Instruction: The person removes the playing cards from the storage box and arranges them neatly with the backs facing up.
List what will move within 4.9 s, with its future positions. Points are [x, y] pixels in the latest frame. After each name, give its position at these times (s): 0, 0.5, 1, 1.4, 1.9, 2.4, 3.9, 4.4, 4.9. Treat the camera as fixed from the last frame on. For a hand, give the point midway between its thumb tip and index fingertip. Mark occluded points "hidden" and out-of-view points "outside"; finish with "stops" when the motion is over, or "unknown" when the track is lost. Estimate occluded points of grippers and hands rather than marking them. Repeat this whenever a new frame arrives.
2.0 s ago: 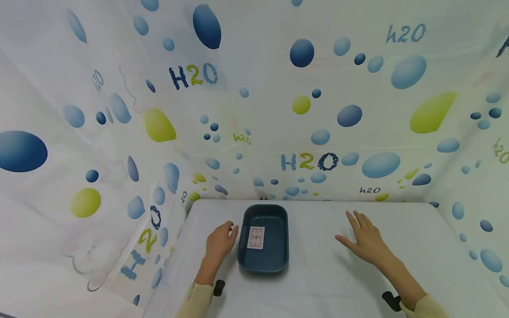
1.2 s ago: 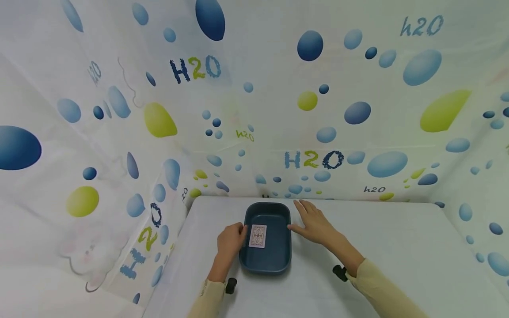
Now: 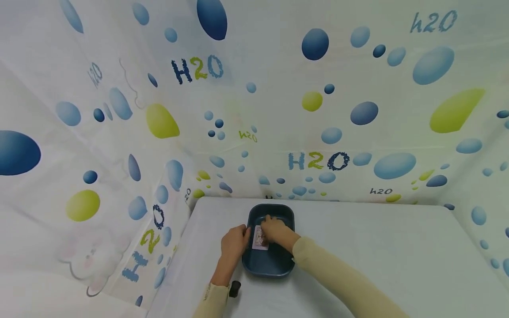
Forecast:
red-backed playing card: [261, 238] [260, 234] [263, 233] [281, 230] [309, 233] [309, 241] stops
right hand: [257, 235] [255, 225] [260, 223] [277, 220] [304, 223] [304, 231] [295, 218] [270, 216] [252, 225]

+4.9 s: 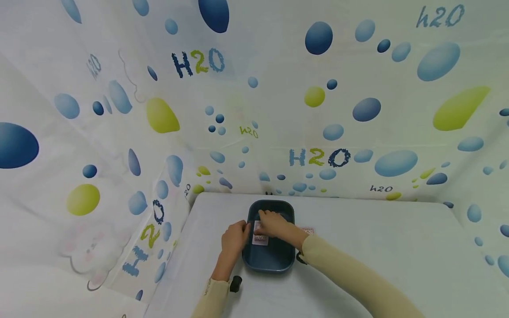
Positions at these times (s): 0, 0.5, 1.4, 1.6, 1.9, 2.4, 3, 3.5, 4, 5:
red-backed playing card: [261, 233] [260, 233] [261, 232] [261, 232] [261, 233] [270, 231] [294, 227] [310, 229] [324, 235] [328, 238]
right hand: [252, 221] [253, 230] [255, 220] [257, 222] [257, 223] [265, 220] [287, 216] [304, 218] [317, 224] [322, 230]

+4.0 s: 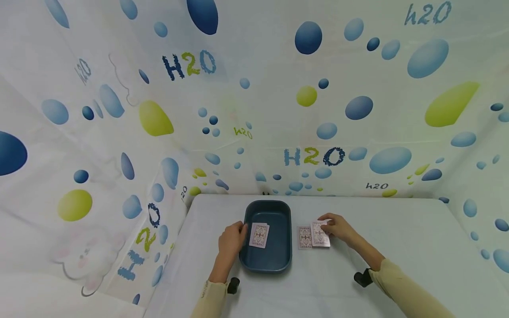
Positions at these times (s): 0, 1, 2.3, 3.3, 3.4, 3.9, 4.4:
right hand: [314, 223] [319, 229] [291, 214] [252, 232] [252, 233] [253, 232] [253, 221]

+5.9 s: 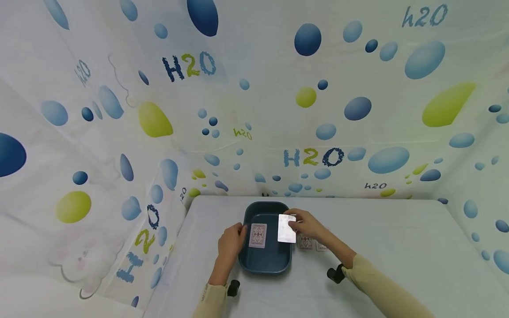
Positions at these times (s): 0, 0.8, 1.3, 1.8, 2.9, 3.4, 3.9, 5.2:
red-backed playing card: [287, 229] [311, 229] [324, 231] [342, 236] stops
right hand: [280, 219] [304, 219] [316, 221] [332, 226] [333, 231] [329, 224] [312, 218] [256, 219]

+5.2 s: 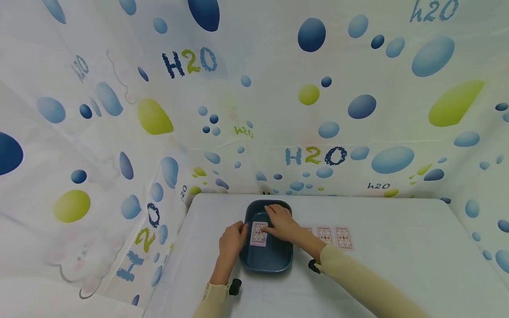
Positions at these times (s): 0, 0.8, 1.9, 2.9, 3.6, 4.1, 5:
red-backed playing card: [258, 234] [259, 233] [261, 229] [298, 220] [322, 224] [338, 227] [365, 234]
right hand: [257, 218] [251, 231] [255, 220] [290, 211] [313, 213] [330, 216] [355, 224]

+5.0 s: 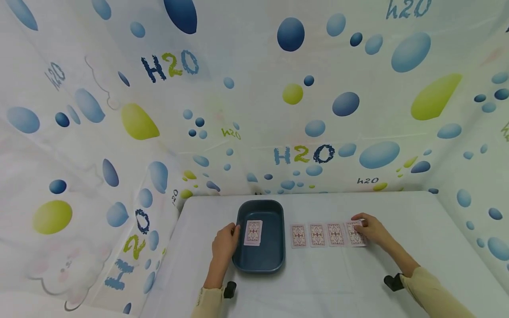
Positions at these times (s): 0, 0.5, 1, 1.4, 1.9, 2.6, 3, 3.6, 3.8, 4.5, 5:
right hand: [347, 223] [346, 225] [346, 228] [337, 221] [312, 217] [270, 216] [251, 219] [245, 230] [246, 231] [246, 227] [247, 222]

